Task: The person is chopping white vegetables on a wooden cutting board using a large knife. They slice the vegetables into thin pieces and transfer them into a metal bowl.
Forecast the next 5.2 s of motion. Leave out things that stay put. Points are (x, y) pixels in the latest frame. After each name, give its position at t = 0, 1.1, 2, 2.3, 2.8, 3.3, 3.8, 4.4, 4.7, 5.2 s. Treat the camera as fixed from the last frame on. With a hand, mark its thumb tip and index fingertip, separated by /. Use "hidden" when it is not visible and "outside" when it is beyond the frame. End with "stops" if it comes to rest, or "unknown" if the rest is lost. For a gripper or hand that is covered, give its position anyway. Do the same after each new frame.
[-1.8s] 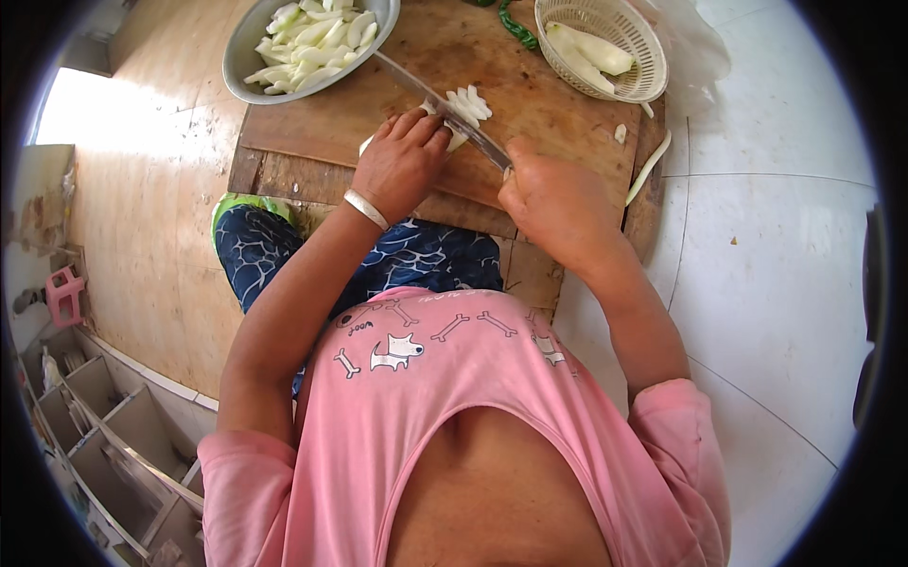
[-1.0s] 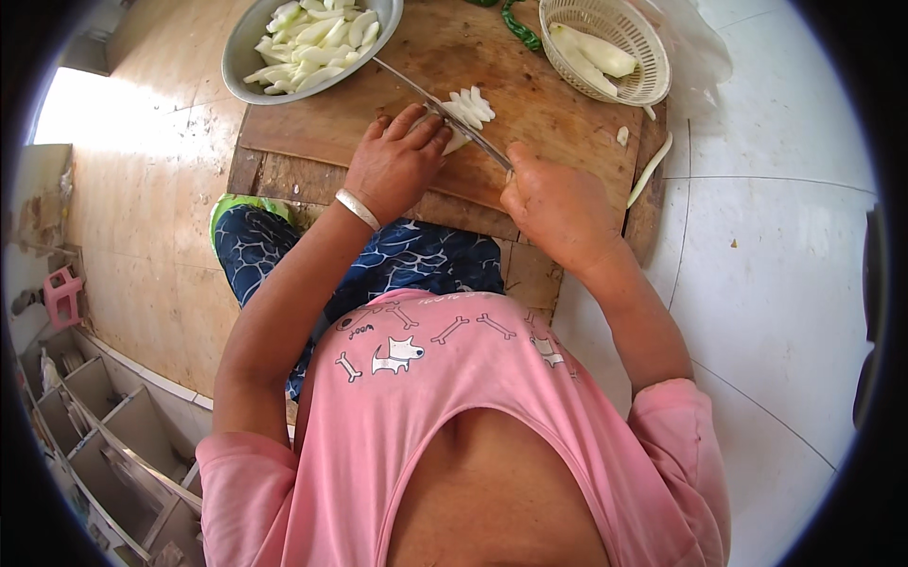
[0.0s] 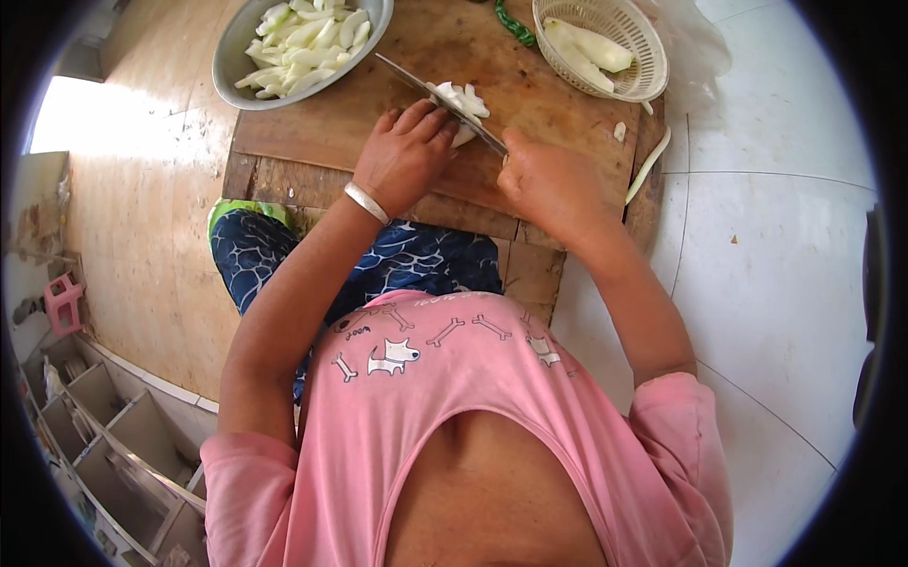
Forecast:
large steel cleaver: (444, 102) (446, 109) (440, 110) (450, 109) (437, 109) (446, 68) (332, 53) (479, 90) (484, 117) (465, 132)
peeled white vegetable chunk: (445, 129) (441, 132) (439, 132) (438, 131) (436, 133) (420, 138) (420, 138) (420, 138) (425, 134) (431, 132)
bunch of white vegetable slices: (453, 96) (453, 96) (453, 96) (453, 96) (453, 96) (401, 46) (323, 7) (312, 29) hidden hidden
left hand: (447, 152)/(452, 124) (433, 154)/(445, 129) (432, 153)/(443, 131) (431, 152)/(440, 129) (432, 152)/(437, 129) (405, 104)/(421, 71) (311, 10)/outside (363, 96)/(379, 70) (409, 168)/(419, 139) (415, 164)/(425, 139)
right hand: (511, 166)/(519, 158) (516, 177)/(524, 167) (509, 167)/(513, 159) (519, 180)/(528, 174) (504, 177)/(512, 169) (524, 100)/(522, 94) (450, 43)/(440, 36) (529, 173)/(540, 173) (529, 193)/(541, 186) (526, 194)/(536, 188)

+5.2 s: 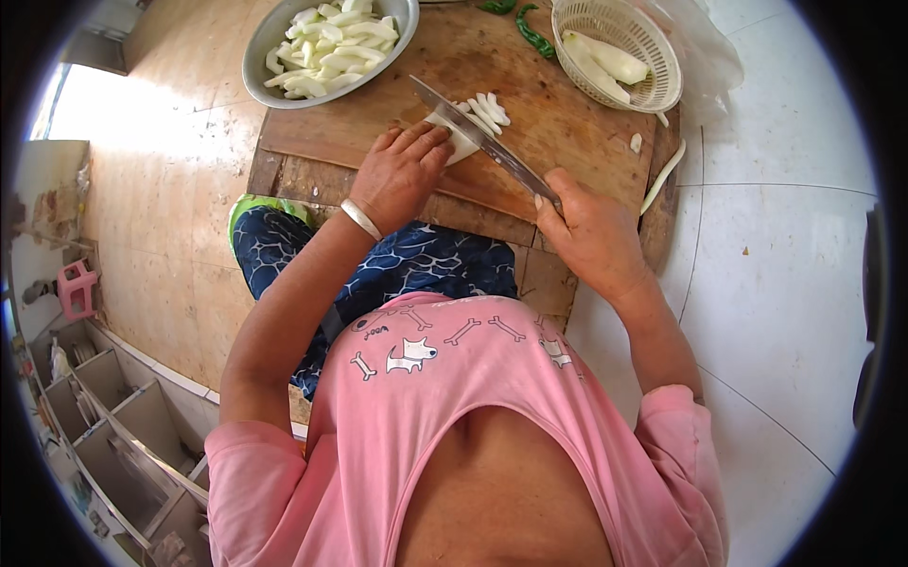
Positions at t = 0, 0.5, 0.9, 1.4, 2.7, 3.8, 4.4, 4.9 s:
large steel cleaver: (485, 139) (466, 121) (463, 133) (464, 125) (456, 132) (464, 126) (450, 131) (437, 80)
peeled white vegetable chunk: (453, 139) (451, 141) (451, 146) (462, 144) (455, 146) (449, 145) (449, 146) (437, 150)
bunch of white vegetable slices: hidden hidden (454, 118) (454, 118) (454, 118) (454, 118) (454, 118) (403, 77)
left hand: (436, 170)/(446, 146) (436, 170)/(449, 143) (435, 171)/(450, 143) (446, 166)/(460, 143) (440, 166)/(452, 146) (438, 168)/(452, 148) (439, 162)/(445, 147) (424, 132)/(359, 63)
right hand: (543, 200)/(553, 195) (527, 185)/(536, 178) (532, 199)/(544, 189) (538, 192)/(546, 184) (534, 198)/(543, 186) (527, 187)/(534, 179) (515, 190)/(526, 183) (539, 124)/(531, 106)

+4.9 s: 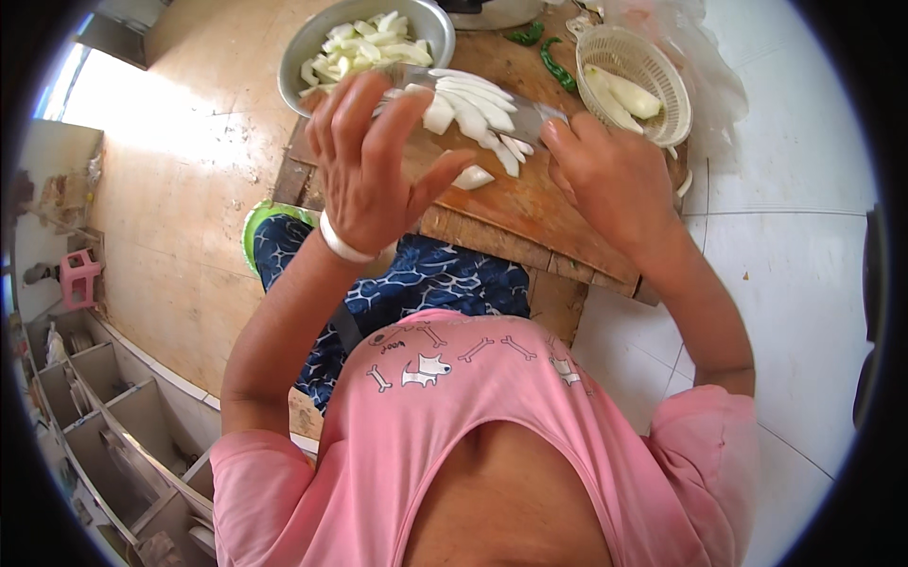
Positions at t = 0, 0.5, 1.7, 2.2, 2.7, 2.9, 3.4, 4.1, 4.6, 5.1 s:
large steel cleaver: (475, 108) (442, 48) (492, 171) (485, 175) (477, 163) (483, 157) (477, 162) (474, 159) (479, 167) (476, 157)
bunch of white vegetable slices: (457, 103) (418, 34) hidden hidden hidden hidden hidden hidden hidden hidden
left hand: (464, 156)/(416, 85) (432, 53)/(424, 29) (452, 194)/(458, 178) stops
right hand: (565, 155)/(560, 139) (505, 58)/(499, 56) (551, 230)/(559, 226) (558, 234)/(565, 224) (539, 222)/(547, 211) (552, 225)/(560, 217) (538, 218)/(547, 212) (538, 217)/(543, 208) (554, 226)/(561, 217) (542, 218)/(550, 210)

